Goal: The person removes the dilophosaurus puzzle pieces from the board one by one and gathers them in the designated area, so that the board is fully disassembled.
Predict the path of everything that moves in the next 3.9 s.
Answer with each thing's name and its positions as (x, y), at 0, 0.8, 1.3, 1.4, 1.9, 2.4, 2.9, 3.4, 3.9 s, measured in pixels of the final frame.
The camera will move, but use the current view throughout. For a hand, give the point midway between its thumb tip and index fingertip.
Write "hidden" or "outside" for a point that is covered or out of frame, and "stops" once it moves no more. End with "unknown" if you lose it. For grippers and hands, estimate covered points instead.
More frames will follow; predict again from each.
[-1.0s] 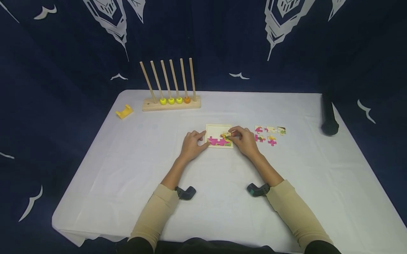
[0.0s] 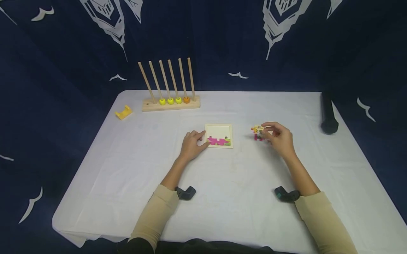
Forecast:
yellow and green puzzle piece: (258, 130) (283, 139) stops
right hand: (266, 129) (293, 138) (293, 139) (292, 138) (294, 137) (274, 133) (224, 137) (215, 138) (214, 139)

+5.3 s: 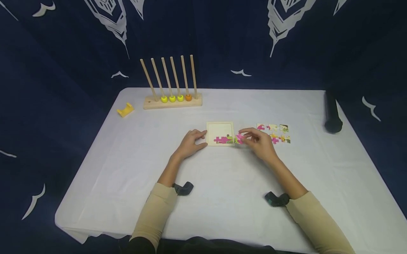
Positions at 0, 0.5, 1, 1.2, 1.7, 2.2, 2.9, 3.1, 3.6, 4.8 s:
pink corner puzzle piece with green edge: (239, 139) (262, 148) stops
mostly pink puzzle piece: (221, 140) (221, 140) (221, 140) (221, 140) (221, 140) (221, 140) (221, 140) (220, 140) (221, 139) (267, 142)
right hand: (245, 136) (268, 144) (269, 145) (269, 146) (252, 140) (229, 135) (226, 140) (227, 139) (228, 138) (275, 141)

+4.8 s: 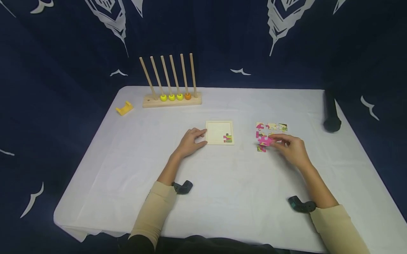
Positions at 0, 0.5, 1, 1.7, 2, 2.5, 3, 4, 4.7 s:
mostly pink puzzle piece: (266, 141) (273, 149) stops
green and pink corner puzzle piece: (228, 138) (228, 138) (228, 138) (228, 138) (228, 138) (228, 138) (228, 138) (227, 137) (261, 135)
right hand: (274, 140) (282, 147) (283, 147) (252, 135) (236, 134) (231, 138) (231, 138) (231, 136) (267, 134)

